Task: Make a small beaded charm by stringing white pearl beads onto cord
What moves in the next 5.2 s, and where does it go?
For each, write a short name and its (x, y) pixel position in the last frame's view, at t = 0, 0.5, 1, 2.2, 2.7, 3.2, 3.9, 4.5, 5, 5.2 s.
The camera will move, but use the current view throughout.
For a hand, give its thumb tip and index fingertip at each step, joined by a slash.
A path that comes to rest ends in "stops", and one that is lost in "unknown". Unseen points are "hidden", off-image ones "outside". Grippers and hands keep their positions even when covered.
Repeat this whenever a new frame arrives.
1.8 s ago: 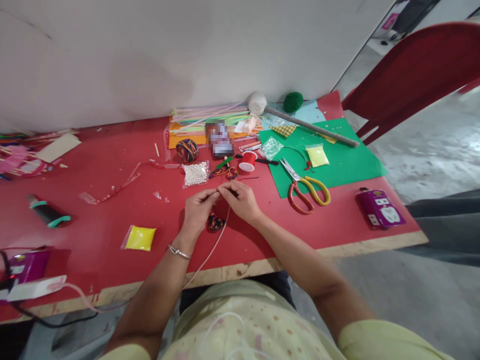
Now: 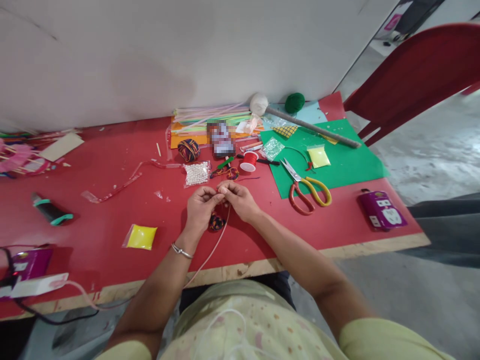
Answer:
small white pearl bead charm on thin cord: (223, 200) (223, 201) (220, 201) (217, 199) (215, 197) (217, 198) (215, 196) (216, 193) stops
left hand: (224, 194)/(216, 195) (217, 192)/(221, 187) (216, 194)/(221, 189) (213, 193)/(216, 193) (211, 192)/(214, 192) (215, 190)/(216, 191) (210, 187)/(211, 189) (212, 186)/(213, 186) (212, 187)/(211, 185) (217, 190)/(216, 185)

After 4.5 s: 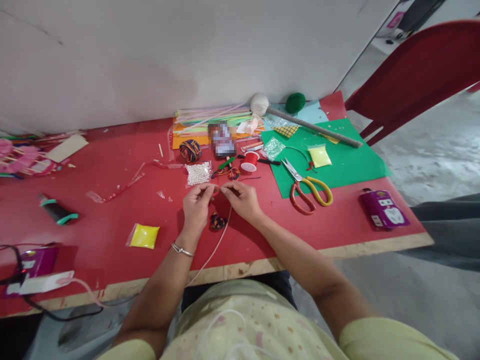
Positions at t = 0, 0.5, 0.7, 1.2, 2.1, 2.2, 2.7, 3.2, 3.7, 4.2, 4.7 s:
small white pearl bead charm on thin cord: (217, 193) (218, 195) (220, 193) (220, 193) (221, 193) (221, 193) (221, 193) (222, 195) (222, 194) (221, 199) (220, 203)
left hand: (214, 187)/(214, 187) (214, 187)/(213, 185) (218, 190)/(218, 185) (218, 191)/(218, 187) (219, 192)/(219, 189) (219, 192)/(218, 188) (220, 192)/(219, 189) (221, 193)/(218, 189) (223, 193)/(219, 187) (218, 193)/(221, 192) (218, 194)/(220, 197)

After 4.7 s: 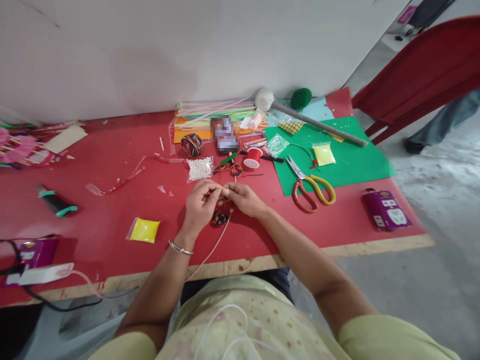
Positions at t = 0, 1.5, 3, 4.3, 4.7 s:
left hand: (221, 189)/(222, 193) (213, 184)/(217, 183) (217, 186)/(220, 183) (211, 185)/(214, 186) (223, 188)/(223, 185)

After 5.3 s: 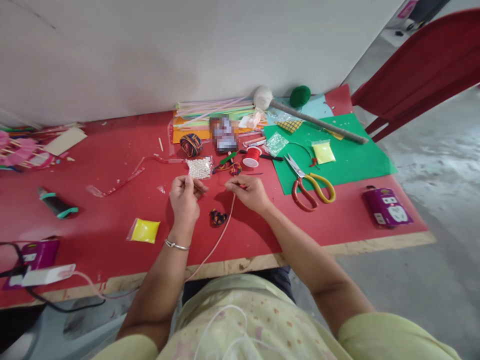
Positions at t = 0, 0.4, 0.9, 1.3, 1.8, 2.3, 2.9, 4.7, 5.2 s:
small white pearl bead charm on thin cord: (212, 188) (221, 191) (215, 186) (222, 196) (227, 192) (220, 195) (220, 192) (223, 190) (225, 164)
left hand: (195, 176)/(195, 181) (218, 187)/(221, 189) (210, 182)/(212, 184) (214, 182)/(215, 181) (218, 189)/(218, 187) (221, 190)/(219, 192) (220, 188)/(216, 178) (223, 185)/(218, 184) (226, 159)/(219, 158)
right hand: (227, 185)/(225, 188) (225, 187)/(223, 191) (229, 186)/(227, 180) (222, 190)/(221, 193) (229, 184)/(229, 186) (221, 196)/(215, 186) (225, 186)/(223, 188) unknown

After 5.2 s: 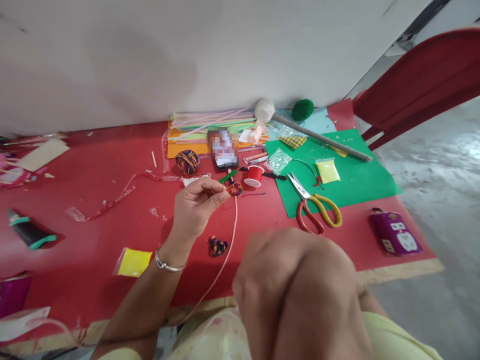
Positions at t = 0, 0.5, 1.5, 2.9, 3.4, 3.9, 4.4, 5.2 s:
small white pearl bead charm on thin cord: (227, 199) (224, 180) (223, 179) (225, 184) (223, 196) (222, 200) (224, 200) (212, 188)
left hand: (228, 195)/(220, 192) (224, 170)/(216, 169) (224, 172)/(218, 170) (220, 173)/(217, 167) (215, 173)/(222, 170) (213, 175)/(218, 177) (216, 174)/(220, 173) (207, 168)/(211, 160)

